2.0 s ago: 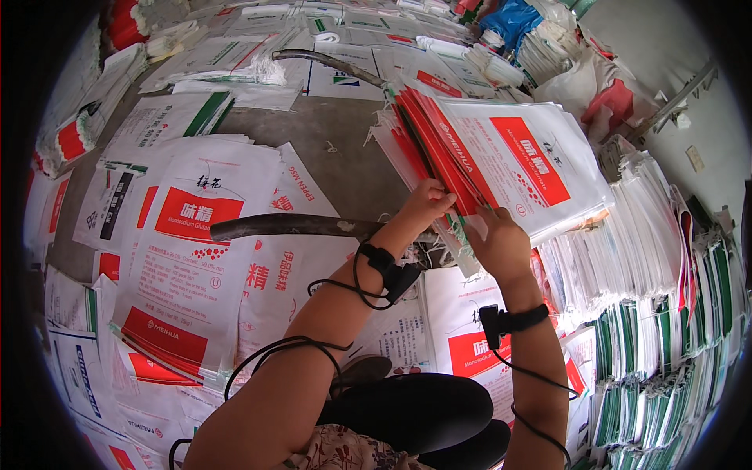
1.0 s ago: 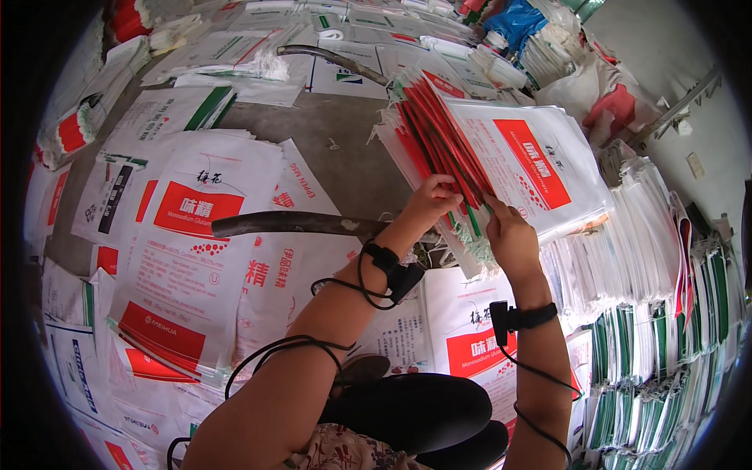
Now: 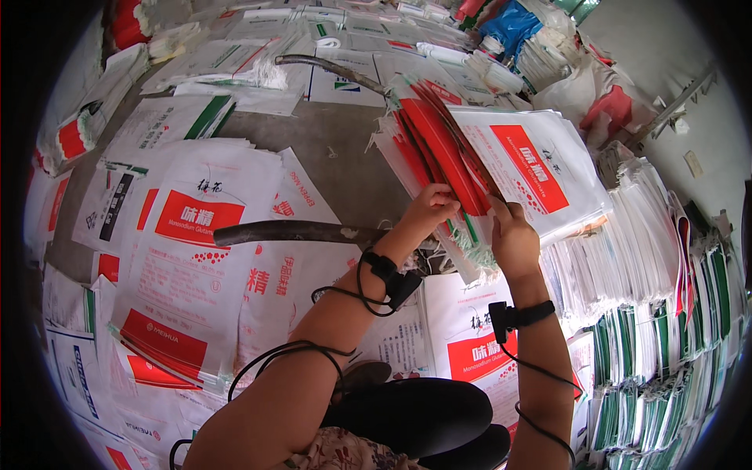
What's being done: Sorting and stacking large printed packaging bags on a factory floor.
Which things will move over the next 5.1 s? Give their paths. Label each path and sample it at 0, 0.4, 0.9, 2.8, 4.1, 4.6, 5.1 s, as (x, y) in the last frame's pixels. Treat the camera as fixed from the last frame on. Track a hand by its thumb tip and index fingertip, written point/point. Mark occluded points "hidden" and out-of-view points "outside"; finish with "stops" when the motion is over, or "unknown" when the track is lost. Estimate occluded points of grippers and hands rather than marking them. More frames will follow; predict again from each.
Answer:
bunch of white and red MSG bags: (512, 168) (546, 148) (506, 197) (155, 260) (176, 260) stops
bunch of white and red MSG bags: hidden (497, 177) (497, 177) (497, 177) (516, 171) stops
left hand: (457, 204)/(449, 191) (454, 205)/(455, 191) (472, 205)/(462, 184) (136, 333)/(121, 343) (449, 192)/(448, 185) (453, 199)/(450, 190) (456, 195)/(449, 189)
right hand: (501, 221)/(492, 197) (576, 198)/(569, 163) (509, 298)/(516, 280) (494, 314)/(493, 298) (471, 227)/(484, 209) (474, 225)/(477, 203) (482, 218)/(482, 197)

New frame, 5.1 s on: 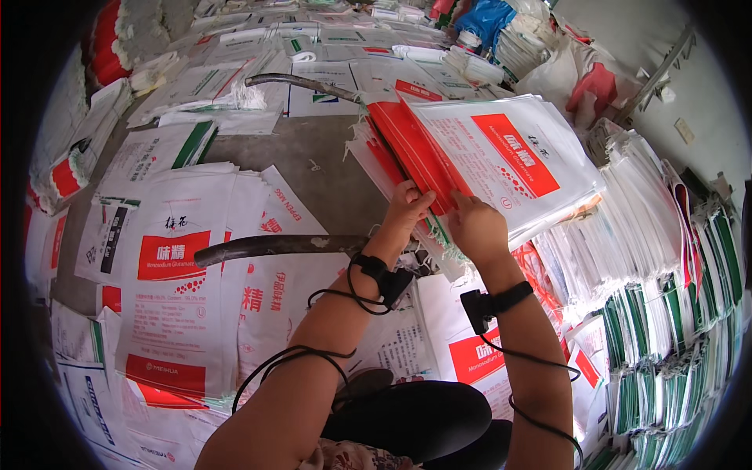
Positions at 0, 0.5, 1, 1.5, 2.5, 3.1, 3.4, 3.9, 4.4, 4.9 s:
bunch of white and red MSG bags: (490, 159) (491, 158) (489, 157) (488, 157) (499, 200) (533, 238) (537, 244) (685, 343) (646, 423) (634, 440)
left hand: (432, 190)/(426, 185) (425, 187)/(425, 180) (426, 184)/(431, 175) (428, 186)/(425, 175) (421, 204)/(420, 198) (511, 304)/(518, 292) (399, 239)/(416, 228) (607, 300)/(618, 238) (698, 302)/(693, 285) (713, 324)/(697, 312)
right hand: (461, 211)/(458, 188) (445, 217)/(454, 191) (466, 210)/(458, 184) (454, 209)/(465, 185) (523, 320)/(515, 298) (535, 316)/(520, 305) (568, 335)/(567, 329) unknown

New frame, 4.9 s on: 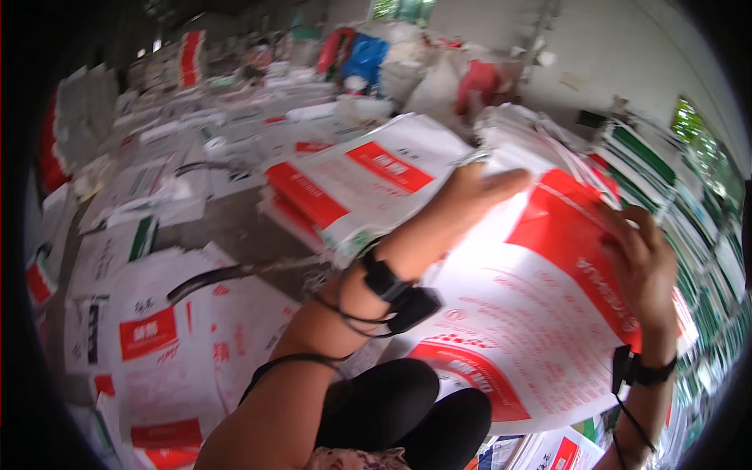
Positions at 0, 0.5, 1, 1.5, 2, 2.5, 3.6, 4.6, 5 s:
bunch of white and red MSG bags: (529, 311) (608, 323) (521, 333) (501, 318) (539, 322) (503, 348) (462, 367) (448, 350) (430, 341)
left hand: (529, 178)/(514, 185) (518, 183)/(516, 182) (543, 182)/(530, 179) (514, 252)/(510, 237) (468, 293)/(469, 281) (409, 319)/(406, 317) (376, 369)/(373, 378) (366, 337)/(364, 345) (355, 337)/(350, 346)
right hand: (613, 245)/(609, 211) (590, 219)/(603, 204) (599, 226)/(615, 209) (631, 265)/(638, 239) (680, 297)/(683, 286) (595, 398)/(589, 400) (550, 402)/(544, 403) (517, 404)/(526, 394) (486, 405)/(501, 396)

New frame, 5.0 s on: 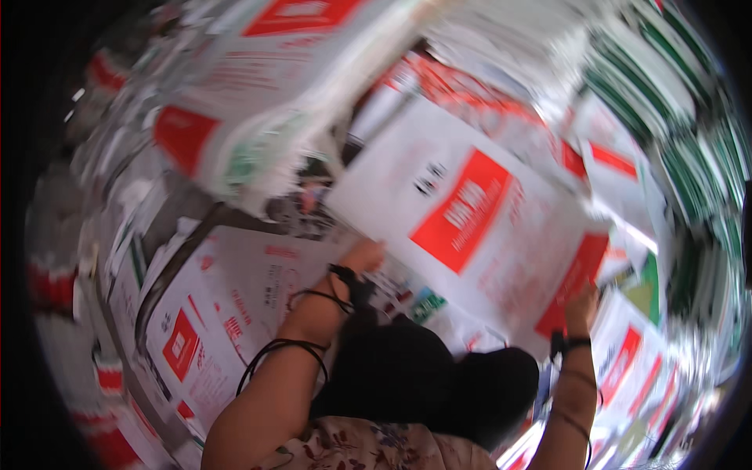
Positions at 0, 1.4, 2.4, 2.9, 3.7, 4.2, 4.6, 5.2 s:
bunch of white and red MSG bags: (482, 223) (518, 235) stops
bunch of white and red MSG bags: (264, 59) (268, 61) (265, 61) (267, 60) (262, 61) (260, 62) (224, 53) (322, 56)
left hand: (384, 243)/(382, 257) (226, 153)/(227, 140) (229, 147)/(229, 137) (229, 149)/(227, 138) (227, 152)/(226, 133) (220, 149)/(218, 141) (240, 157)/(212, 150) (263, 180)/(269, 162)
right hand: (567, 297)/(584, 282) (249, 165)/(247, 138) (254, 128)/(230, 126) (243, 136)/(248, 127) (253, 116)/(231, 118) (253, 131)/(230, 128) (233, 74)/(197, 75) (368, 219)/(402, 189)

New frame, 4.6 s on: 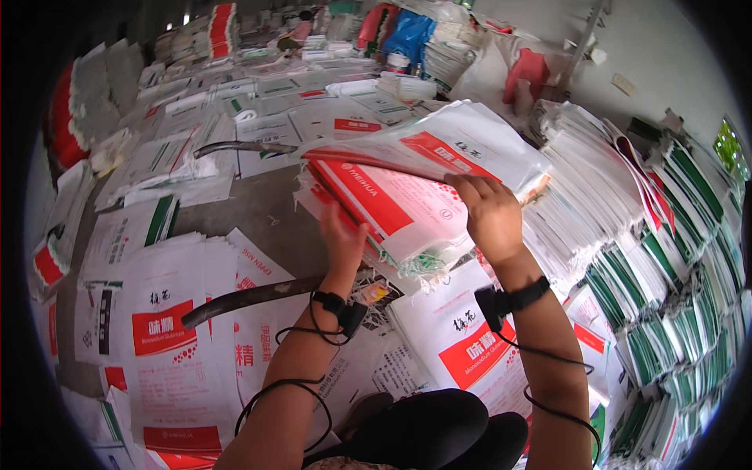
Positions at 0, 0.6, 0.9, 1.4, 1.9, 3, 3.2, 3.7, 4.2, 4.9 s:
bunch of white and red MSG bags: (435, 162) (487, 218) (509, 260) (534, 300) (489, 363) (474, 359) (496, 364) (484, 365) stops
white and red MSG bag: (411, 202) (411, 202) (411, 202) (411, 202) (411, 202) (411, 202) (411, 202) (411, 202) (426, 174) (427, 176)
left hand: (366, 227)/(346, 203) (435, 270)/(447, 263) (468, 327)/(474, 311) (445, 260)/(415, 234) (415, 339)/(416, 333) (403, 346)/(400, 353) (429, 353)/(423, 356) (361, 235)/(359, 229) (371, 228)/(369, 211) (381, 227)/(378, 211)
right hand: (470, 204)/(451, 181) (478, 320)/(479, 310) (475, 304)/(479, 292) (567, 368)/(572, 360) (543, 426)/(548, 418) (528, 425)/(539, 419) (533, 429)/(546, 420) (499, 297)/(499, 282) (398, 245)/(406, 223) (413, 222)/(409, 213)

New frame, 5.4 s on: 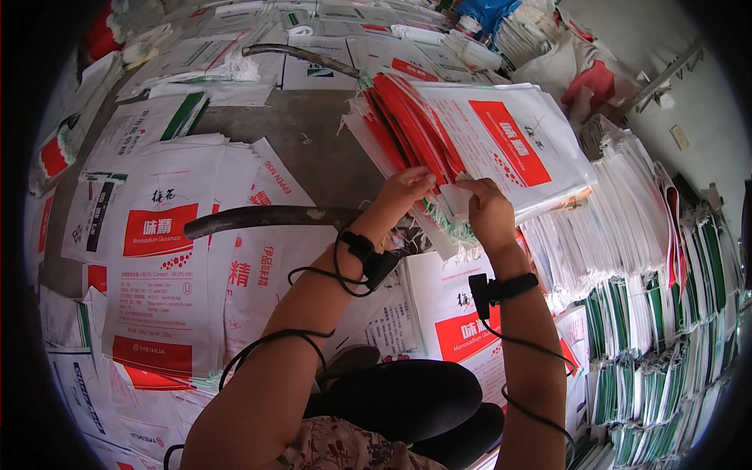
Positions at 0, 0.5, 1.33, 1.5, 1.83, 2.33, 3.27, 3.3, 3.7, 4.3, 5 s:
white and red MSG bag: (490, 145) (491, 144) (492, 142) (493, 142) (495, 143) (497, 142) (481, 156) (477, 155) (324, 123) (171, 243) (169, 264)
left hand: (434, 177)/(435, 169) (432, 176)/(433, 173) (435, 182)/(434, 173) (435, 182)/(434, 170) (436, 185)/(426, 152) (430, 185)/(420, 150) (406, 159)/(412, 161) (410, 162)/(414, 162) (202, 107)/(203, 93) (150, 315)/(149, 314) (301, 299)/(303, 288)
right hand: (476, 195)/(462, 183) (455, 203)/(466, 177) (478, 193)/(479, 173) (476, 194)/(479, 174) (482, 189)/(485, 174) (498, 185)/(506, 161) (471, 260)/(460, 245) (470, 266)/(458, 252) (450, 293)/(448, 274) (431, 318)/(423, 304) (458, 216)/(464, 200)

